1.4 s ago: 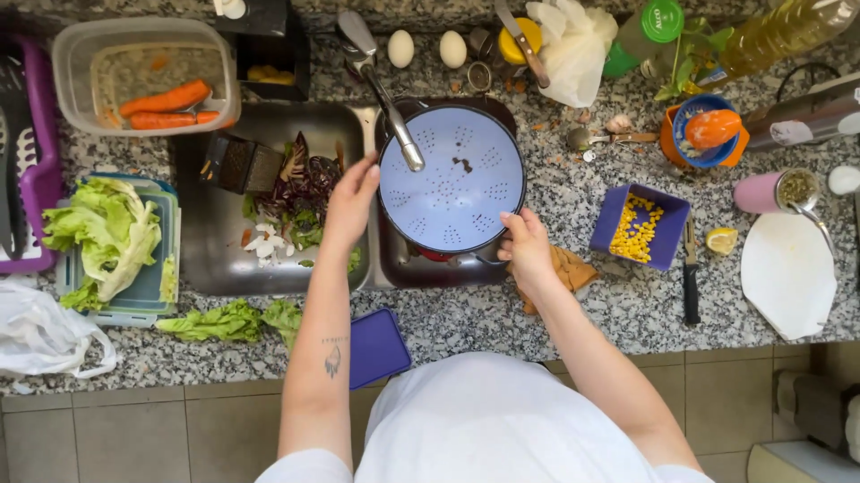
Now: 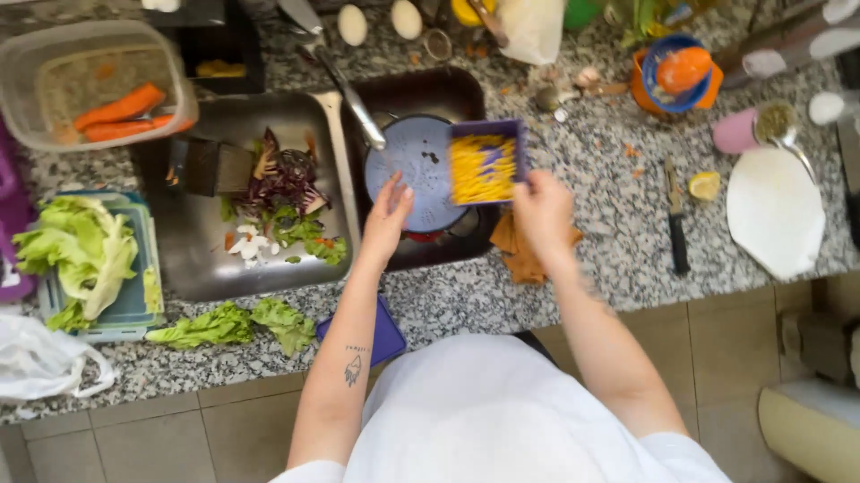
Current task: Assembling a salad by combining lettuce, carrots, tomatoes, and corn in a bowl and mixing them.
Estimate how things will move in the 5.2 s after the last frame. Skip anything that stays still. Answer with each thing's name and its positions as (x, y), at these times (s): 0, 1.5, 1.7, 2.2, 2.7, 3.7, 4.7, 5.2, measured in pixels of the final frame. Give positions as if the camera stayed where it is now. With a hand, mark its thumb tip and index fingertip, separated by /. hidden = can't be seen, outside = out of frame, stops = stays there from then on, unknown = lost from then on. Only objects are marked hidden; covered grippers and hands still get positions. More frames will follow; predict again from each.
purple square plastic container: (486, 162) (400, 168) (387, 167) (429, 163) (443, 161) (443, 145) (577, 160) (591, 163)
yellow corn kernels: (481, 169) (404, 170) (395, 167) (419, 195) (426, 186) stops
left hand: (411, 190)/(399, 174) (346, 196)/(347, 188) (346, 194)/(346, 185) (379, 208)/(372, 195) (380, 206)/(372, 190) (363, 210)/(360, 197) (375, 206)/(379, 209) (310, 214)/(291, 220)
right hand: (522, 187)/(520, 183) (423, 192)/(434, 165) (411, 192)/(425, 164) (451, 199)/(455, 150) (455, 187)/(492, 150) (455, 181)/(484, 128) (600, 183)/(606, 177) (490, 174)/(493, 176)

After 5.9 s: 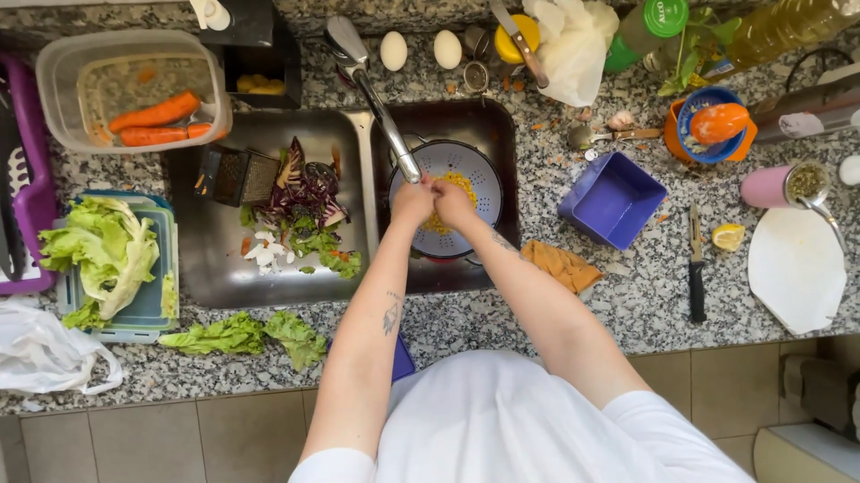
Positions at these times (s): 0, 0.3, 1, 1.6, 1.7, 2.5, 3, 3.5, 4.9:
left hand: (430, 184)/(433, 188) (372, 144)/(350, 120) (337, 223)/(337, 192) (360, 279)/(351, 261) (353, 282)/(356, 261) (421, 307)/(436, 285) (387, 374)/(365, 349) outside (155, 382)/(148, 355)
right hand: (438, 198)/(427, 185) (435, 191)/(429, 184) (466, 248)/(446, 234) (513, 264)/(509, 235) (516, 280)/(514, 247) (531, 298)/(522, 276) (439, 317)/(421, 300) (442, 317)/(440, 301) (352, 394)/(355, 398)

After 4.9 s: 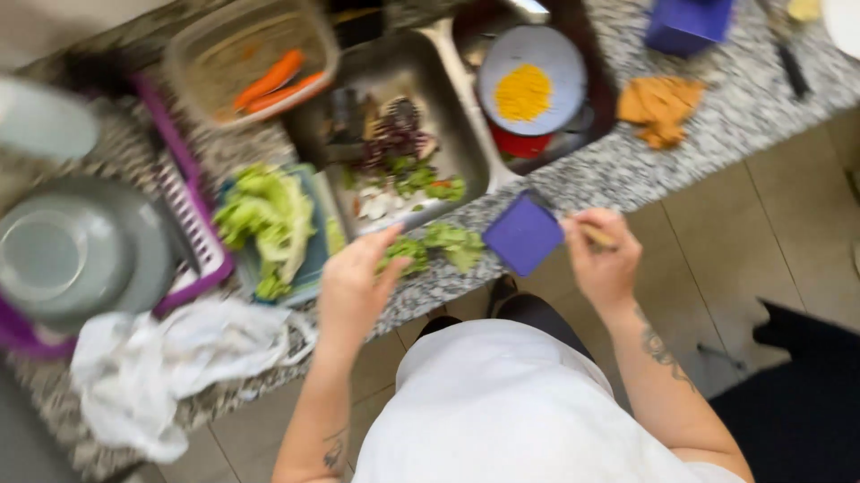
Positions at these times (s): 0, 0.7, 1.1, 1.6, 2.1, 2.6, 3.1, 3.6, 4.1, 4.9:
purple square plastic container: (688, 23) (688, 23) (688, 23) (535, 139) (496, 205) (490, 198) (482, 171) (518, 164) (630, 390) outside
metal spoon with wooden handle: (586, 231) (765, 163) outside (615, 40) (547, 59) (527, 101) (557, 67) (630, 108) (748, 438) outside
left hand: (408, 259)/(402, 227) (647, 220)/(657, 206) (656, 171)/(659, 155) (581, 107)/(532, 102) (523, 186)/(477, 195) (512, 181)/(466, 186) (509, 161)/(462, 168) (566, 194)/(514, 201) (757, 462)/outside outside
right hand: (571, 219)/(577, 218) (762, 201)/(759, 176) (733, 27)/(755, 33) (636, 52)/(641, 62) (565, 59)/(560, 57) (540, 100)/(532, 102) (574, 63)/(561, 65) (661, 84)/(640, 90) (747, 418)/(747, 435) outside

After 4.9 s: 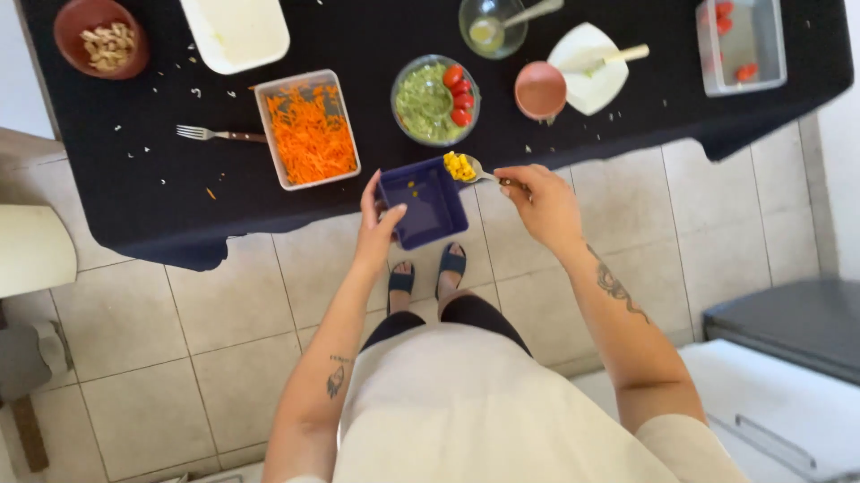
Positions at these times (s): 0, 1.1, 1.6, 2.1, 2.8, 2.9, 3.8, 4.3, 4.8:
purple square plastic container: (422, 203) (384, 221) (553, 305) outside outside outside outside outside (528, 288)
metal spoon with wooden handle: (486, 176) (460, 92) (642, 375) outside outside outside outside outside (607, 304)
left hand: (403, 205)/(377, 172) (357, 229)/(327, 198) (561, 296)/(579, 252) outside outside outside outside outside (523, 287)/(521, 245)
right hand: (505, 189)/(496, 175) (481, 115)/(475, 100) (631, 397)/(646, 389) outside outside outside outside outside (626, 332)/(621, 315)

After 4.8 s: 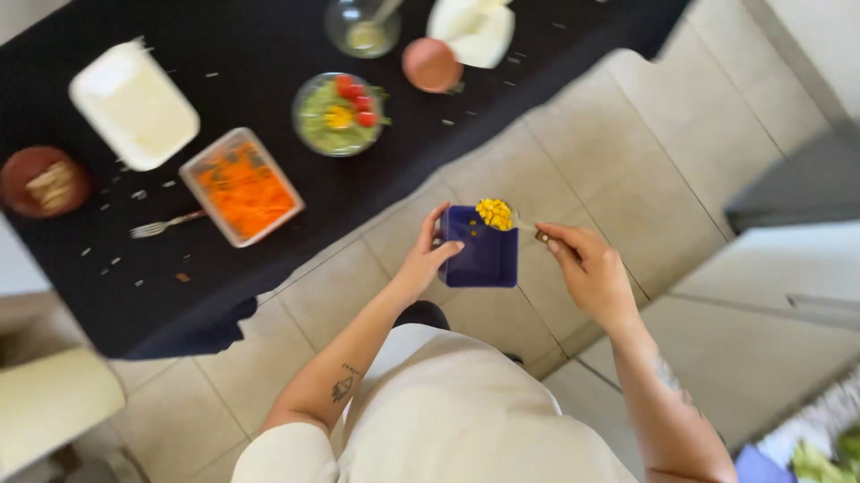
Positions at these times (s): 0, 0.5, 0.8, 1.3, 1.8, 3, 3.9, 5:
purple square plastic container: (480, 246) (332, 242) (320, 241) (323, 236) (425, 219) outside outside outside
metal spoon with wooden handle: (521, 224) (357, 108) (337, 108) (339, 108) (486, 146) outside outside outside
left hand: (459, 244)/(445, 206) (311, 246)/(295, 221) (298, 248)/(282, 221) (301, 241)/(286, 213) (404, 216)/(398, 172) outside outside outside
right hand: (550, 243)/(538, 228) (376, 116)/(366, 108) (368, 123)/(349, 109) (372, 128)/(353, 113) (496, 172)/(500, 157) outside outside outside

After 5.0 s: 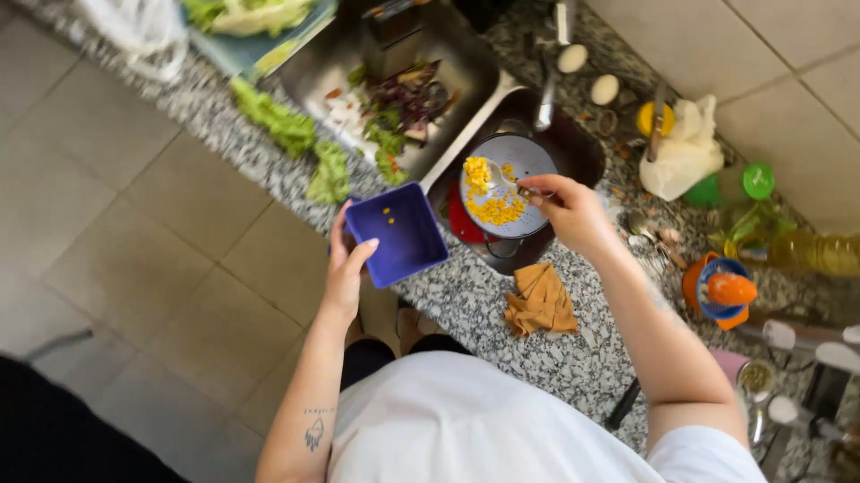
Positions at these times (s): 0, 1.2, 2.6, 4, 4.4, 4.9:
purple square plastic container: (396, 235) outside outside outside (247, 470) (378, 278)
metal spoon with wooden handle: (509, 185) outside outside outside (519, 277) (534, 161)
left hand: (374, 238)/(345, 203) outside outside outside outside/(192, 459) (363, 283)/(333, 252)
right hand: (532, 203)/(523, 183) outside outside outside (547, 305)/(540, 286) (552, 176)/(531, 158)

